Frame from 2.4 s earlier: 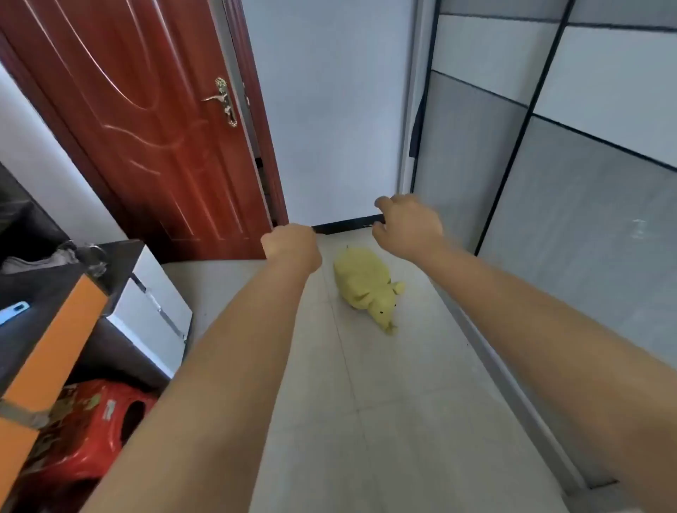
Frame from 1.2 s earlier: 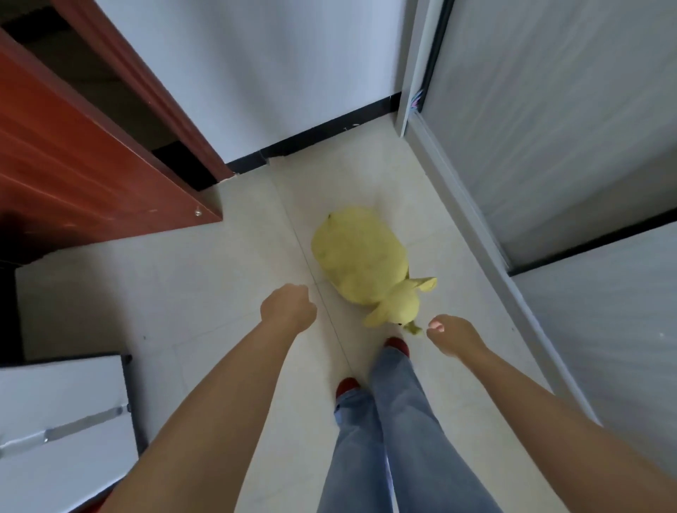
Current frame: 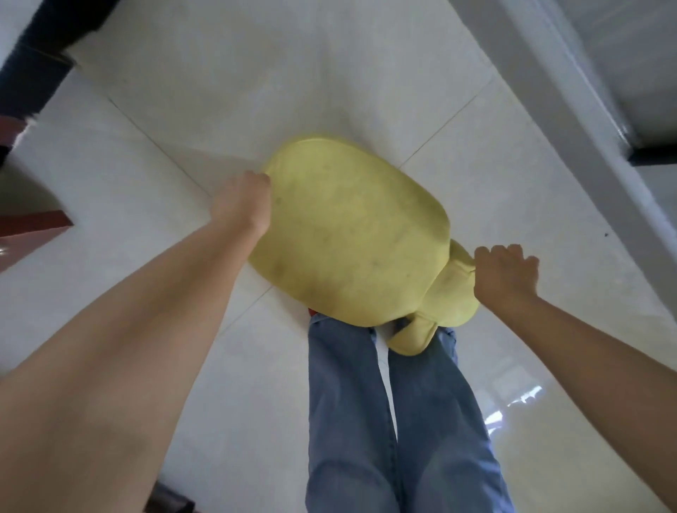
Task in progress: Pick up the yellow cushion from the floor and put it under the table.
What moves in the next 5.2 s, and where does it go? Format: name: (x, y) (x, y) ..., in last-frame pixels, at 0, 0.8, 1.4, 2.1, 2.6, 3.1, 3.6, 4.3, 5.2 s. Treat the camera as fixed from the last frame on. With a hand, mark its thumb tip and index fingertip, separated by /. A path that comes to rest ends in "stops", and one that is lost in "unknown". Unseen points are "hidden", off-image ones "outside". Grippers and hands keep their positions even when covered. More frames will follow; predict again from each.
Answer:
yellow elephant cushion: (358, 237) (346, 253) (325, 362) outside outside outside outside outside outside
left hand: (242, 194)/(248, 186) (223, 232)/(226, 238) outside/(155, 508) outside outside outside outside outside outside
right hand: (491, 274)/(484, 260) (463, 285)/(465, 308) (509, 354)/(522, 344) outside outside outside outside outside outside

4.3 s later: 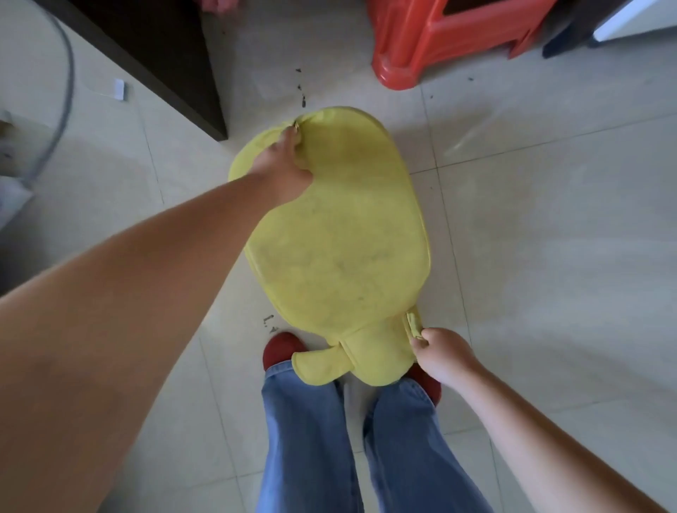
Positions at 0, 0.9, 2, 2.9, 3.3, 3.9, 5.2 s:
yellow elephant cushion: (338, 233) (321, 162) (279, 79) (271, 4) outside outside hidden
left hand: (302, 172)/(293, 126) (312, 251)/(272, 228) (254, 139)/(250, 138) (242, 71)/(239, 56) (234, 33)/(215, 23) (214, 33)/(224, 17) unknown
right hand: (412, 332)/(423, 354) (359, 229)/(382, 219) (318, 132)/(320, 81) (305, 61)/(303, 8) (292, 20)/outside (301, 21)/outside unknown

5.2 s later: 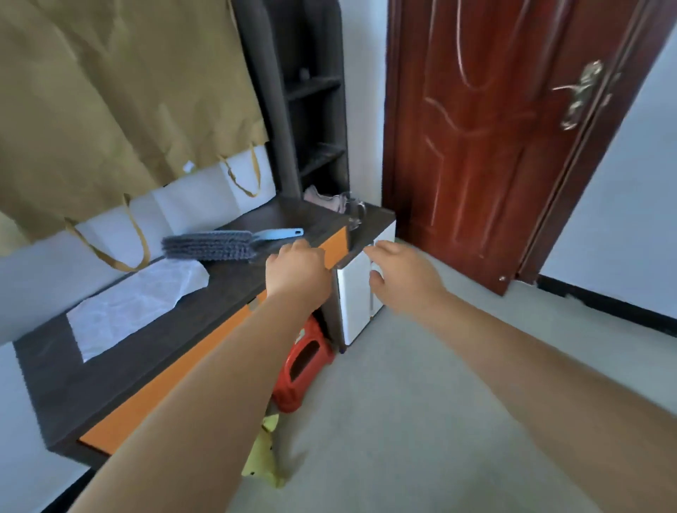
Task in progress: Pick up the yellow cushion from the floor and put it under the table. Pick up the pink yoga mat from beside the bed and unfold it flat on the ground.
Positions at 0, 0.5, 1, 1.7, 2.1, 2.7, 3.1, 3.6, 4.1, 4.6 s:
left hand: (313, 263)/(313, 262) outside unknown
right hand: (374, 266)/(368, 251) outside unknown

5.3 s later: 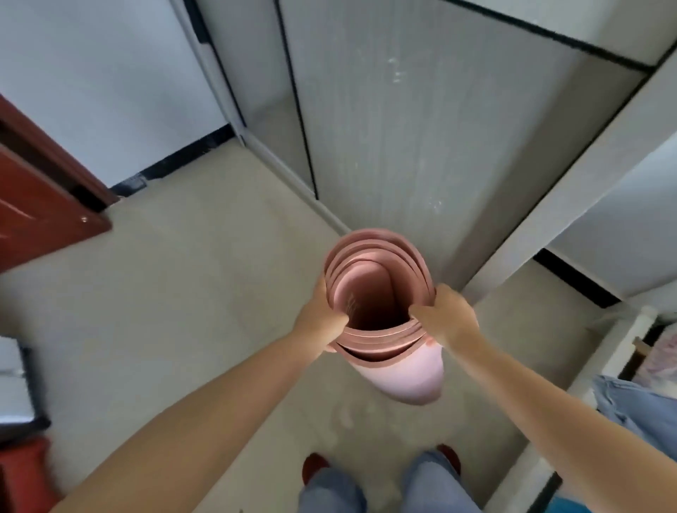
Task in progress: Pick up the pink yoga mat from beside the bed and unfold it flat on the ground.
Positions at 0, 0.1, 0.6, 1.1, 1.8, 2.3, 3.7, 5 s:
pink yoga mat: (383, 317) (361, 310) (224, 244) (176, 171) (114, 112) (129, 88) (216, 228) (219, 233)
left hand: (338, 319)/(328, 269) (307, 308)/(298, 259) (134, 184)/(127, 160) (63, 98)/(63, 74) (8, 1)/(9, 4) (50, 22)/(59, 13) (187, 185)/(201, 180) (175, 200)/(179, 195)
right hand: (416, 311)/(428, 312) (383, 296)/(394, 292) (230, 188)/(201, 172) (123, 103)/(121, 79) (46, 33)/(45, 12) (58, 8)/outside (225, 162)/(233, 166) (196, 195)/(205, 193)

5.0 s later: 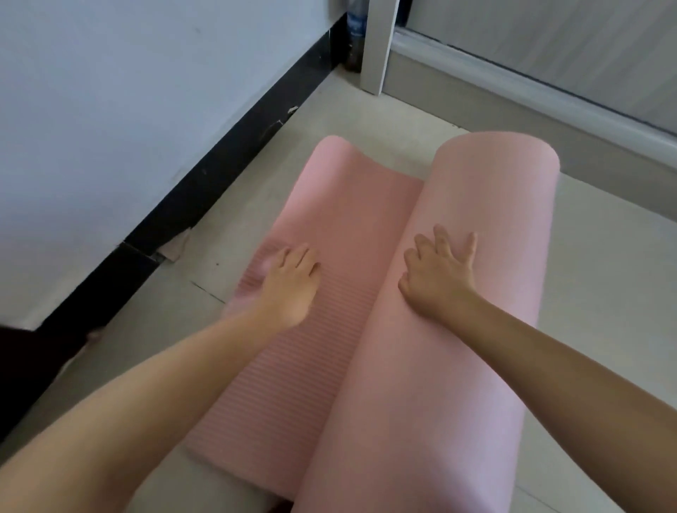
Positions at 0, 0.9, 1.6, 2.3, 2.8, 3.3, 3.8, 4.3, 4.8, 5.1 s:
pink yoga mat: (391, 328) (395, 332) (392, 333) (481, 373) (527, 397) (531, 410) (606, 452) outside outside outside
left hand: (299, 298)/(304, 276) (268, 263)/(248, 235) (271, 286)/(277, 255) (437, 321)/(430, 271) (470, 349)/(476, 292) (480, 346)/(507, 312) (577, 427)/(607, 388) outside outside outside
right hand: (405, 267)/(407, 249) (393, 287)/(399, 275) (382, 295)/(380, 273) (555, 358)/(617, 328) (641, 405)/(626, 382) (628, 432)/outside outside outside outside outside

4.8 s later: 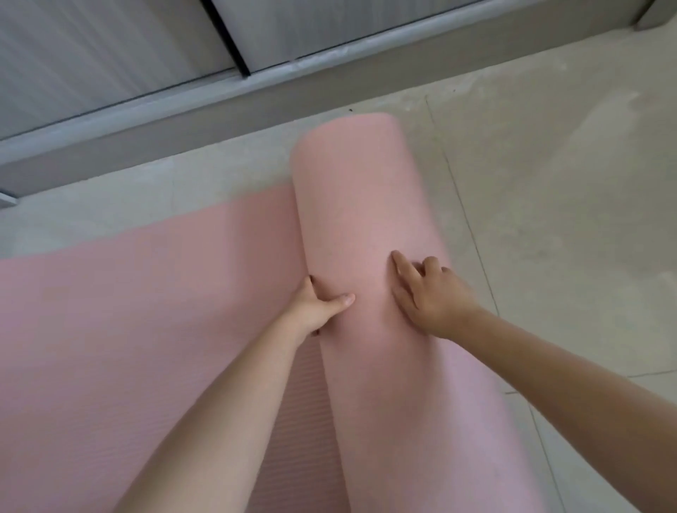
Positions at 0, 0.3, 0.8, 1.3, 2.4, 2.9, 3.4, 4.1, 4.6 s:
pink yoga mat: (286, 338) (292, 349) (302, 344) (310, 328) (430, 339) (514, 305) (538, 300) (526, 302) (551, 289)
left hand: (352, 293)/(316, 276) (343, 301)/(326, 278) (364, 307)/(326, 271) (378, 308)/(331, 280) (437, 301)/(451, 285) (543, 271)/(542, 269) (606, 264)/(598, 243) (632, 242)/(591, 247) (659, 281)/(669, 225)
right hand: (389, 286)/(394, 247) (386, 334)/(401, 257) (417, 328)/(435, 259) (443, 321)/(442, 288) (574, 299)/(548, 256) (648, 274)/(610, 230) outside outside/(663, 224) outside

